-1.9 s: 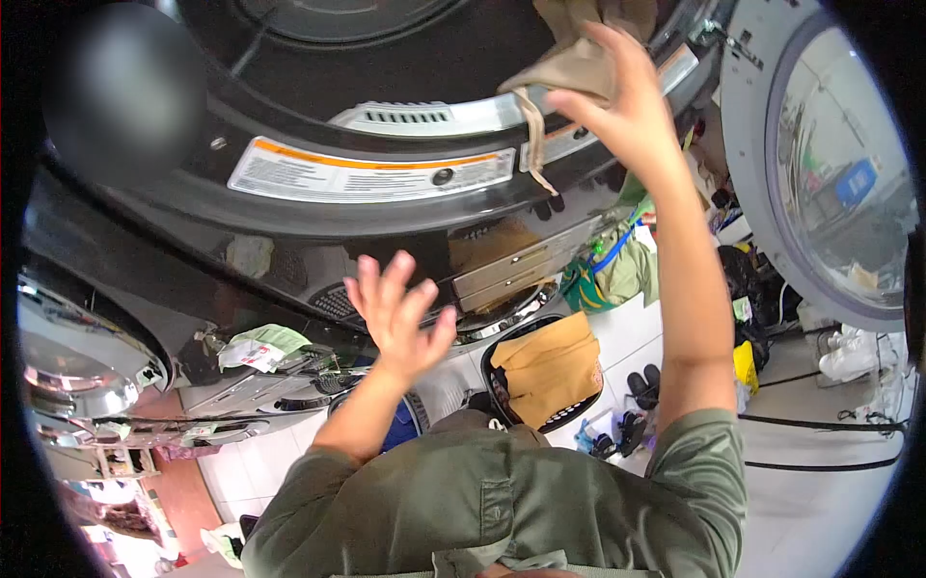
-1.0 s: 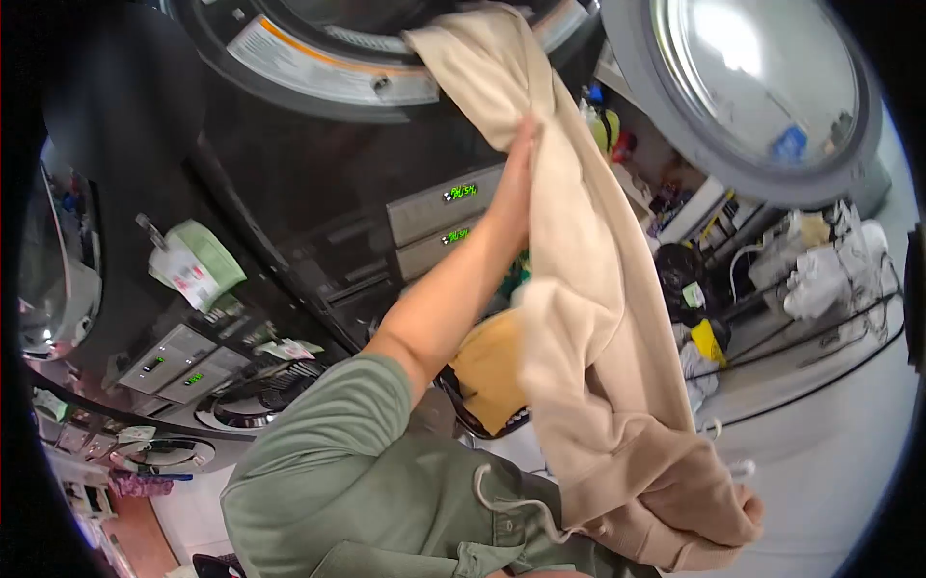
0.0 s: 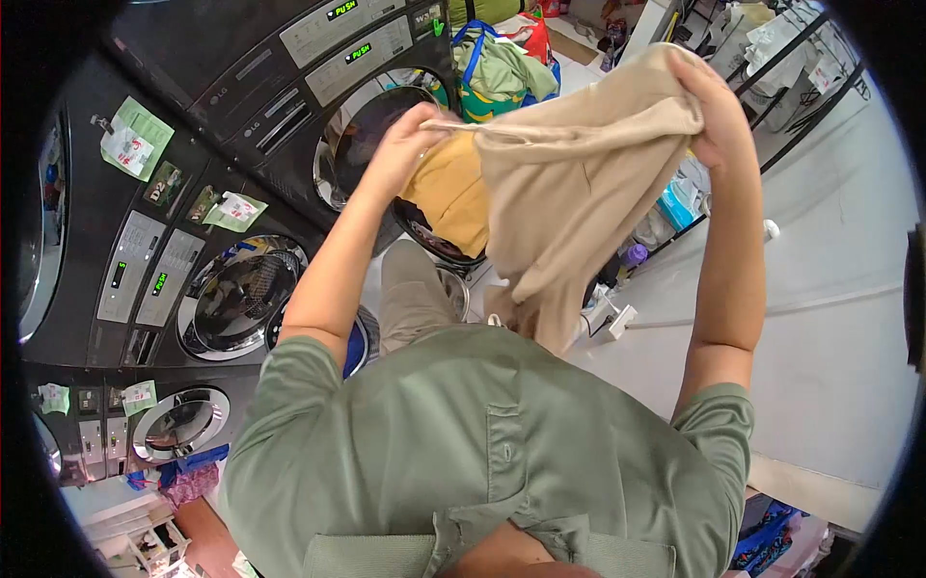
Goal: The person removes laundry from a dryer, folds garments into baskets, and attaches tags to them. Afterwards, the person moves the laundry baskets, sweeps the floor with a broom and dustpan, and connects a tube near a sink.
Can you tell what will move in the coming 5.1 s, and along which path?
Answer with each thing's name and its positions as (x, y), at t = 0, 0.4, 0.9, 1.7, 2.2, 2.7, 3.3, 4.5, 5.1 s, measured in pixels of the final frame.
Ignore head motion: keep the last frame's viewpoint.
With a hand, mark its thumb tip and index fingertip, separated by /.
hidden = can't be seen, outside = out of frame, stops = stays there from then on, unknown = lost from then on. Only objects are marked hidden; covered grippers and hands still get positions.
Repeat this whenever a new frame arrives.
beige drawstring pants: (572, 195) (651, 195) (579, 173) (649, 128) (508, 324) (529, 120) (459, 175) (478, 179) (484, 183)
green paper ticket with white label: hidden hidden hidden hidden hidden hidden hidden (504, 155) (506, 184)
left hand: (446, 137)/(454, 119) (580, 251)/(601, 195) (516, 102)/(520, 97) (497, 211)/(535, 180) (459, 300)/(483, 305) (473, 49)/(488, 57) (414, 200)/(392, 187) (469, 183)/(451, 175) (477, 186)/(462, 179)
right hand: (675, 54)/(656, 47) (701, 110)/(665, 108) (692, 101)/(670, 100) (747, 75)/(728, 62) (560, 304)/(541, 302) (627, 111)/(598, 106) (475, 205)/(489, 196) (542, 173)/(547, 175) (512, 190)/(514, 188)

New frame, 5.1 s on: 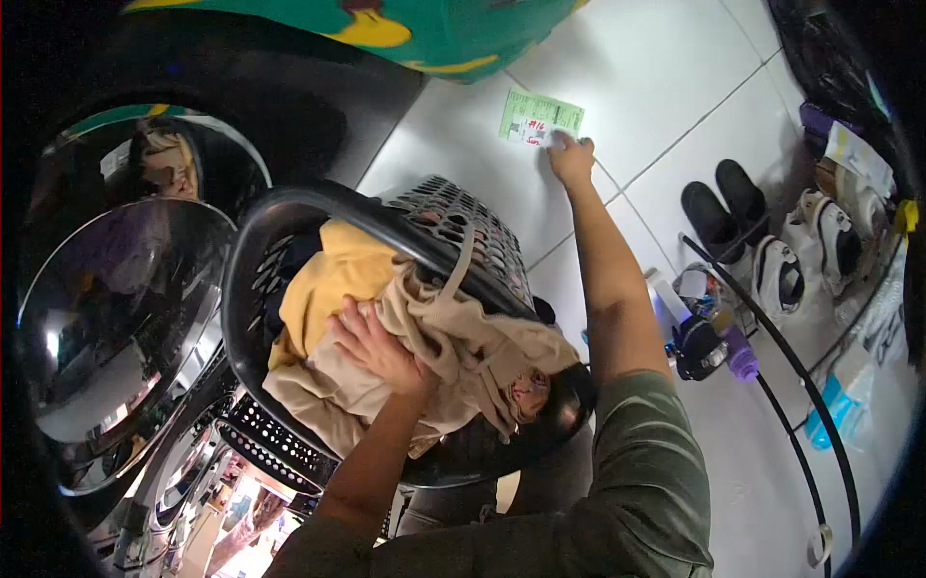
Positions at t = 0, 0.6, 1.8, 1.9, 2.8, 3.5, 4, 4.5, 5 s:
green paper ticket with white label: (541, 120) (573, 169) hidden hidden hidden hidden hidden hidden hidden
green paper ticket with metal clip: hidden hidden hidden hidden hidden hidden hidden outside (338, 453)
right hand: (554, 150)/(559, 139) (595, 189)/(615, 180) unknown

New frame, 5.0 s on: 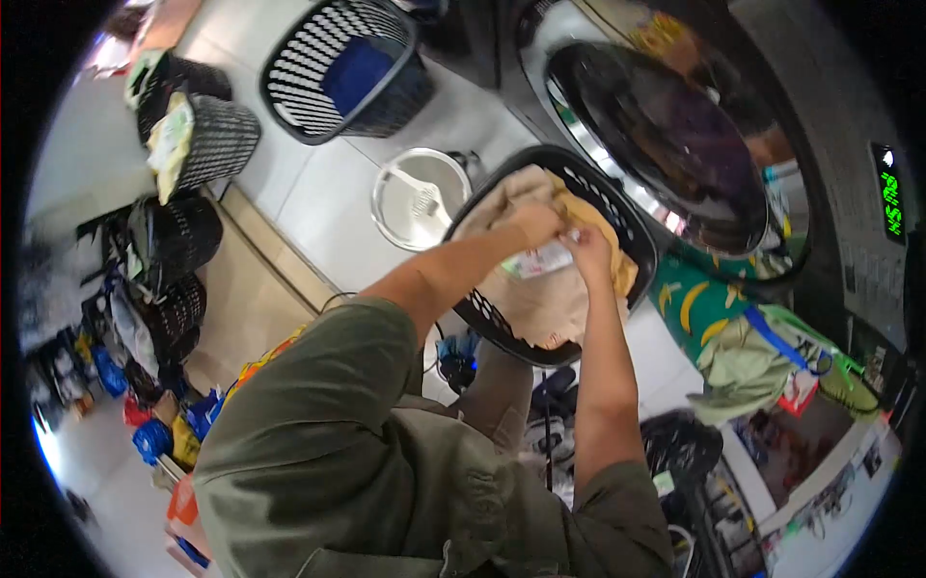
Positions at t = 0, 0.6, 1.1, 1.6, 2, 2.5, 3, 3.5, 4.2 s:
green paper ticket with metal clip: (538, 259) (544, 251) (541, 252) (503, 243) (503, 243) hidden hidden hidden hidden
left hand: (557, 236)/(562, 233) (554, 223)/(562, 217) (548, 229)/(558, 220) (374, 299)/(370, 275) (249, 326)/(242, 314) (210, 283)/(212, 283) (183, 204)/(191, 211) (154, 107)/(159, 112) (144, 124)/(141, 134)
right hand: (562, 237)/(577, 235) (580, 214)/(593, 218) (565, 223)/(575, 221) (545, 277)/(561, 270) (423, 216)/(432, 219) (292, 125)/(304, 129) (194, 38)/(199, 37) (198, 0)/outside (168, 61)/(174, 60)

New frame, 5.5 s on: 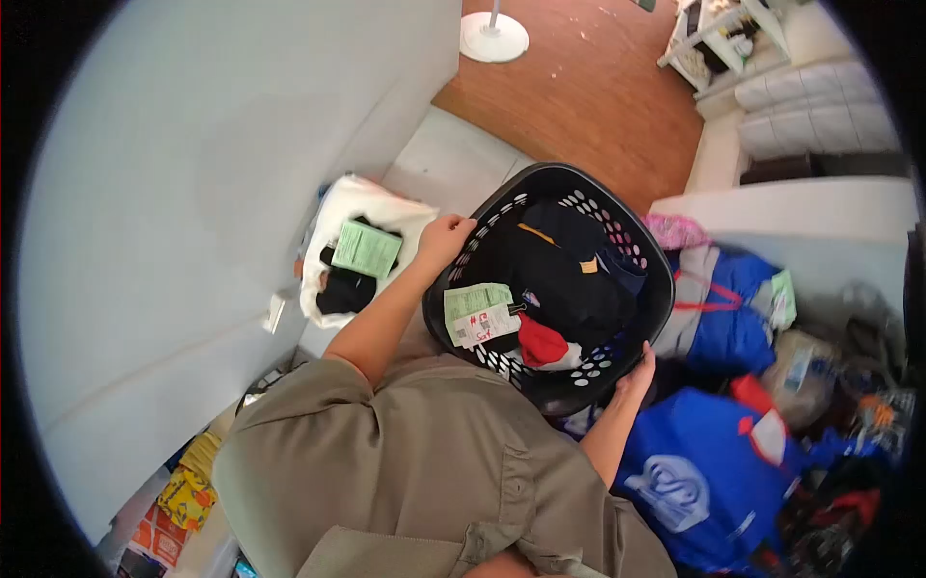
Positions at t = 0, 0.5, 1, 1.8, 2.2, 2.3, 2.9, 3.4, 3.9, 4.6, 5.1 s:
black basket of dark and red clothes: (550, 286) (537, 107) (512, 71) stops
basket of cream, denim and black laundry: (362, 256) (362, 256) (362, 256) (362, 256) (365, 255) (367, 254) (476, 346) (483, 349) stops
basket of yellow and white laundry: (287, 427) (287, 427) (287, 427) (287, 427) (287, 427) (287, 427) (287, 427) (281, 431) (283, 432) (284, 439) (372, 457)
left hand: (469, 219)/(463, 225) (487, 40)/(479, 44) (505, 79)/(491, 69) (401, 439)/(401, 442) (336, 411)/(334, 408) (312, 397)/(310, 392) (300, 493)/(300, 497) (269, 464)/(278, 463) (272, 470)/(283, 471) (250, 450)/(257, 448) (346, 485)/(344, 475)
right hand: (645, 341)/(636, 330) (625, 119)/(615, 115) (572, 59)/(573, 59) (392, 282)/(408, 294) (396, 282)/(401, 277) (398, 282)/(405, 274) (524, 375)/(529, 374) (307, 430)/(312, 418) (317, 436)/(324, 429) (323, 463)/(325, 460) (440, 472)/(445, 466)

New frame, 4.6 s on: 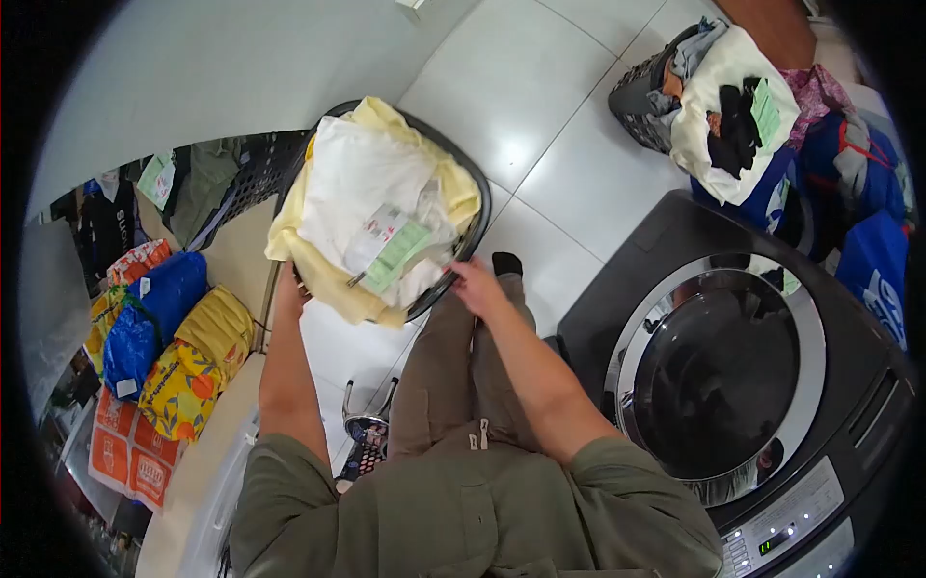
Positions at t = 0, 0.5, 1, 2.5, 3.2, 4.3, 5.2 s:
basket of yellow and white laundry: (379, 212) (569, 238) (599, 282) stops
left hand: (291, 257)/(304, 260) (502, 306)/(483, 294) (349, 429)/(340, 420) (342, 520)/(348, 517) (342, 533)/(344, 529) (314, 551)/(316, 551) (310, 543)/(311, 543)
right hand: (456, 263)/(457, 260) (657, 280)/(650, 279) (419, 340)/(423, 318) (240, 480)/(239, 472) (276, 502)/(276, 497) (307, 548)/(309, 546) (308, 550)/(308, 549)

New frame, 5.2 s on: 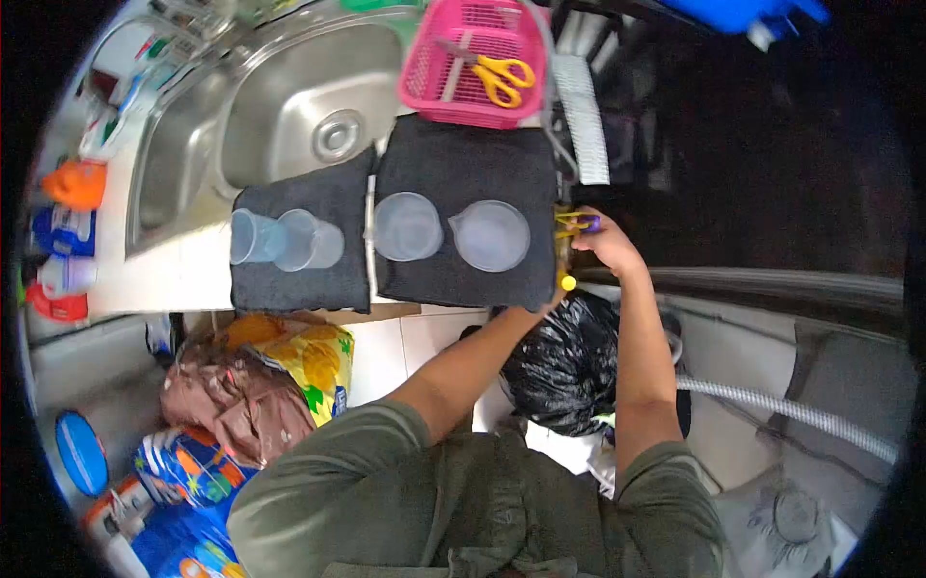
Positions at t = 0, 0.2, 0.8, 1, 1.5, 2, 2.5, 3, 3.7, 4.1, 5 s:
broom with yellow and purple handle: (576, 224) (588, 284) (591, 436) (594, 486) (546, 572) outside outside outside outside outside outside
yellow long-handled dustpan: (564, 277) (556, 241) (585, 332) (613, 416) (611, 569) outside outside outside outside outside outside
left hand: (565, 277)/(559, 273) (577, 301)/(562, 296) (640, 373)/(612, 366) (653, 445)/(628, 421) outside outside outside outside outside outside outside
right hand: (577, 237)/(570, 217) (628, 309)/(617, 304) (585, 516)/(583, 502) outside/(585, 563) outside outside outside outside outside outside outside

